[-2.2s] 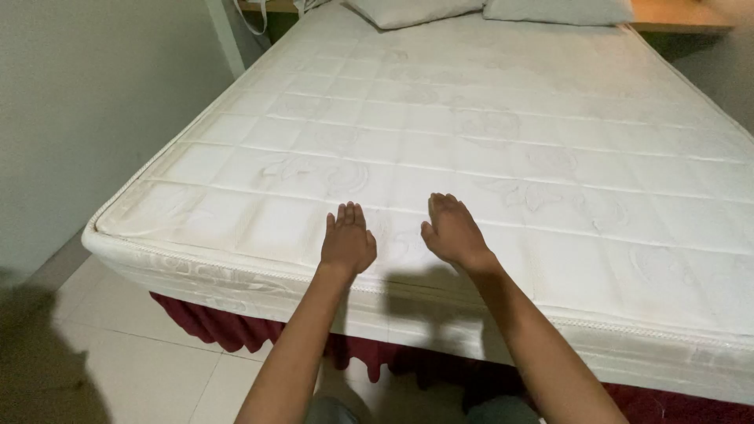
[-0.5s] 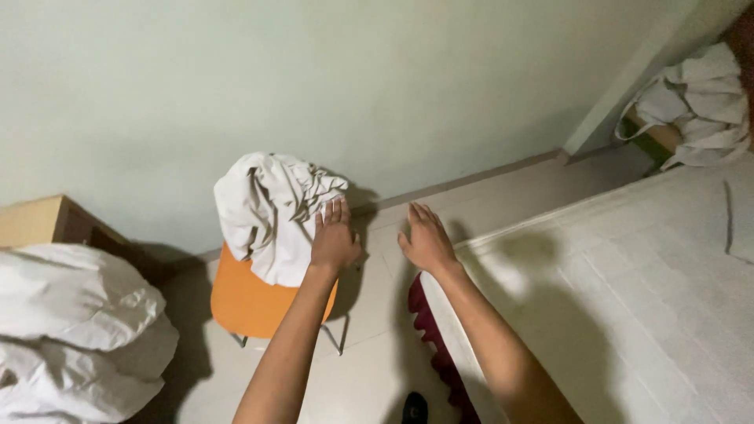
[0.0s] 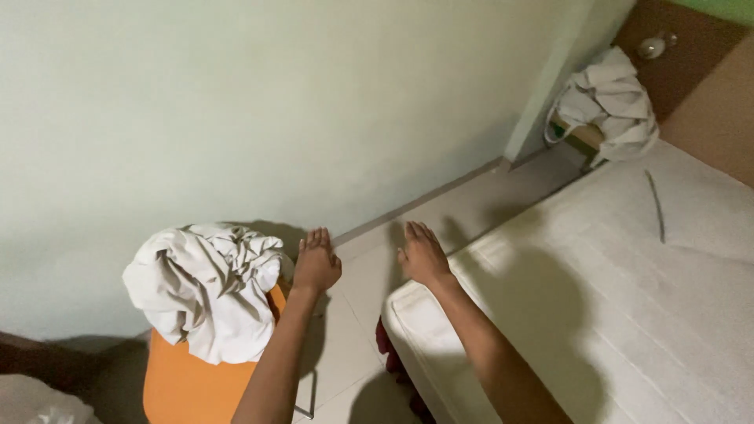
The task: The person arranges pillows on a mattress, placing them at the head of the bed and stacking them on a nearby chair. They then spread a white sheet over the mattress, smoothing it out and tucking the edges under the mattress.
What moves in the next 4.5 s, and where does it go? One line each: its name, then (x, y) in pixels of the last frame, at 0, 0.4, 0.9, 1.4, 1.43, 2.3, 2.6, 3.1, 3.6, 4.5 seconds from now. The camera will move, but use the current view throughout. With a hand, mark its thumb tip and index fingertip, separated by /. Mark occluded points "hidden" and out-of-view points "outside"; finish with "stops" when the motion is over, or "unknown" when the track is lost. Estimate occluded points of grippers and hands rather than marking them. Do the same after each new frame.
white pillow: (705, 214) (705, 214) (705, 214) (705, 214) (705, 214) (705, 214) (705, 214) (705, 214) (705, 214) (708, 230)
left hand: (334, 257)/(322, 228) (294, 227)/(278, 203) (313, 179)/(302, 159) (386, 127)/(385, 112) (392, 126)/(392, 112) (525, 128)/(538, 119) (570, 125)/(583, 115) (636, 131)/(654, 124) (668, 145)/(690, 142) (651, 209)/(664, 202)
right hand: (401, 250)/(409, 222) (348, 210)/(352, 186) (347, 167)/(353, 149) (416, 127)/(429, 117) (422, 126)/(436, 116) (549, 146)/(574, 145) (596, 143)/(620, 143) (659, 143)/(686, 147) (680, 159)/(707, 166) (666, 223)/(690, 238)

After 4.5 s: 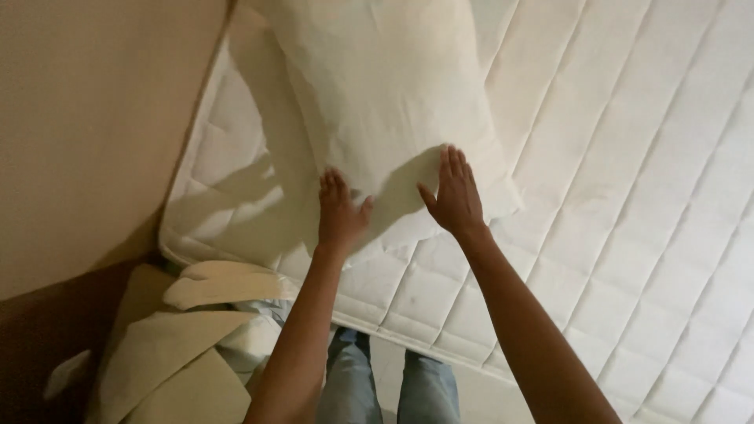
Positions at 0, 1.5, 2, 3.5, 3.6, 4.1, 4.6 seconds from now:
white pillow: (395, 100) (395, 130) (402, 145) (464, 196) (466, 210) (463, 254) (439, 363)
left hand: (371, 197)/(335, 169) (327, 112)/(274, 49) (347, 151)/(315, 106) (438, 146)/(422, 112) (440, 168)/(422, 135) (444, 202)/(422, 152) (413, 309)/(391, 277)
right hand: (419, 184)/(447, 148) (382, 156)/(431, 101) (416, 174)/(421, 147) (511, 157)/(536, 131) (511, 173)/(533, 148) (500, 225)/(545, 184) (478, 320)/(501, 313)

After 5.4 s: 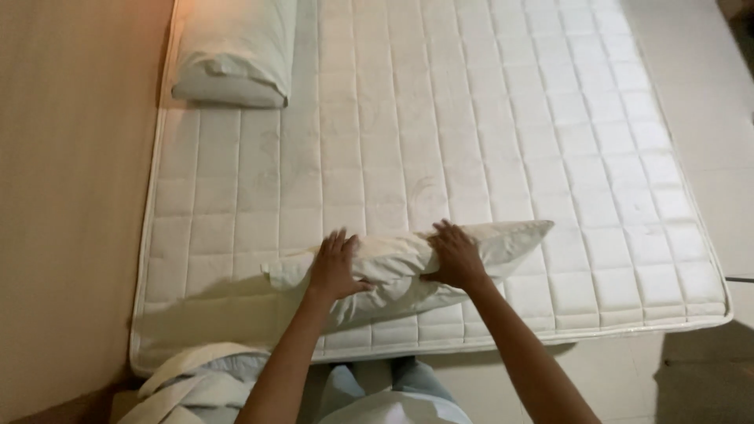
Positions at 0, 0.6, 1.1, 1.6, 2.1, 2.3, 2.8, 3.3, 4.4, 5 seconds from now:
white pillow: (403, 273) (409, 273) (537, 262) (600, 254) (604, 250) (617, 254) outside outside outside outside
left hand: (371, 286)/(354, 238) (375, 277)/(365, 247) (492, 262)/(489, 238) (560, 277)/(546, 219) (565, 258)/(556, 225) (570, 256)/(572, 228) (710, 268)/(697, 239) (750, 310)/(722, 244) outside outside
right hand: (422, 276)/(429, 235) (437, 275)/(437, 249) (557, 260)/(553, 243) (599, 276)/(602, 239) (599, 263)/(603, 230) (620, 263)/(617, 239) (749, 270)/(739, 253) outside outside outside

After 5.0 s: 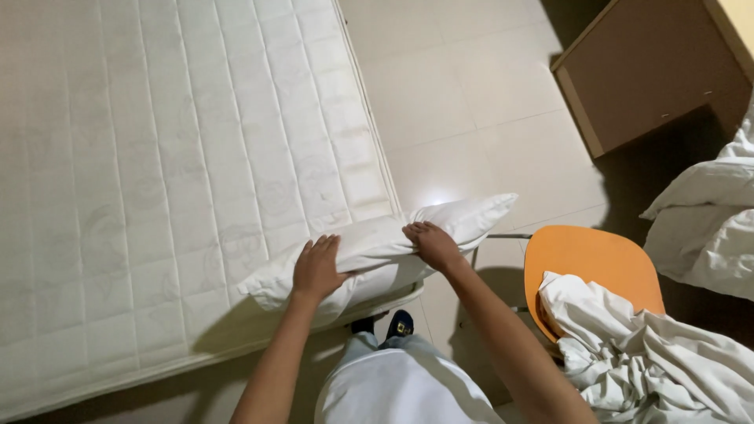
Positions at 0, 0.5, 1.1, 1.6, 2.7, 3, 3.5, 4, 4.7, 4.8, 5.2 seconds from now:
white pillow: (377, 257) (417, 243) (552, 286) (553, 347) hidden hidden hidden hidden hidden hidden hidden
left hand: (349, 276)/(337, 236) (373, 250)/(380, 225) (503, 305)/(506, 283) (433, 281)/(434, 256) outside (184, 341)/(138, 348) (245, 192)/(206, 189) (251, 126)/(214, 120) (218, 74)/(184, 78) (219, 62)/(187, 66) (212, 24)/(181, 30)
right hand: (412, 251)/(406, 227) (454, 239)/(446, 221) (574, 312)/(575, 291) (498, 270)/(504, 248) (171, 364)/(136, 345) (214, 270)/(186, 247) (281, 143)/(260, 120) (275, 77)/(255, 53) (215, 30)/(189, 18) (214, 19)/(186, 8) outside

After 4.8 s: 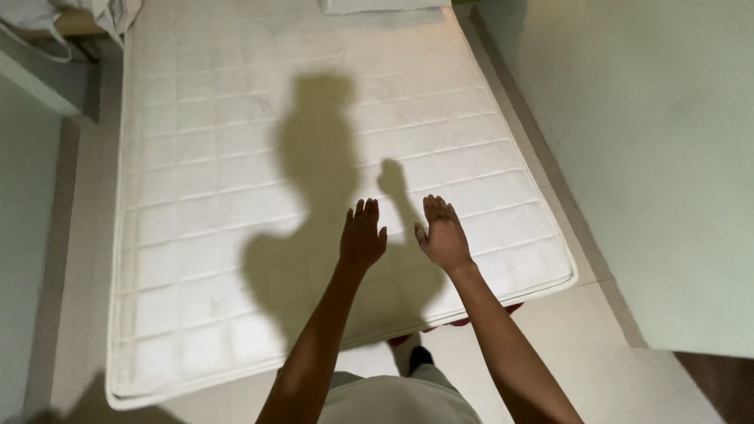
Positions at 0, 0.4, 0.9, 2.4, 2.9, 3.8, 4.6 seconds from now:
left hand: (383, 229)/(371, 201) (424, 221)/(411, 195) (472, 206)/(458, 179) (633, 117)/(621, 95) (612, 72)/(598, 53) outside outside
right hand: (419, 226)/(427, 200) (460, 221)/(468, 193) (503, 203)/(509, 177) (661, 99)/(659, 78) (642, 49)/(640, 29) outside outside

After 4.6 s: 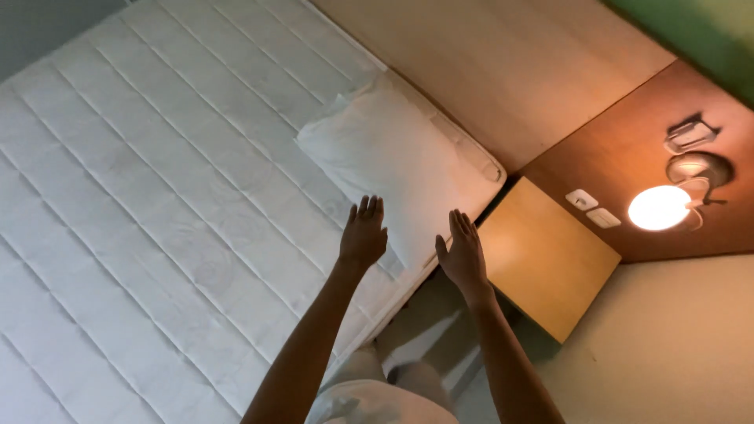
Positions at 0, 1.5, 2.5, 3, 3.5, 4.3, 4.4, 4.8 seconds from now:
white pillow: (395, 165) (345, 170) (355, 179) (357, 221) (357, 227) (271, 329) (275, 334) (284, 322)
left hand: (385, 228)/(378, 196) (340, 102)/(328, 61) (339, 172)/(324, 136) (329, 212)/(318, 169) (313, 230)/(307, 213) outside/(202, 420) outside outside
right hand: (439, 236)/(455, 212) (379, 137)/(398, 95) (376, 181)/(390, 142) (402, 228)/(402, 202) (398, 235)/(397, 201) (316, 344)/(266, 320) (301, 378)/(254, 335) (288, 359)/(255, 338)

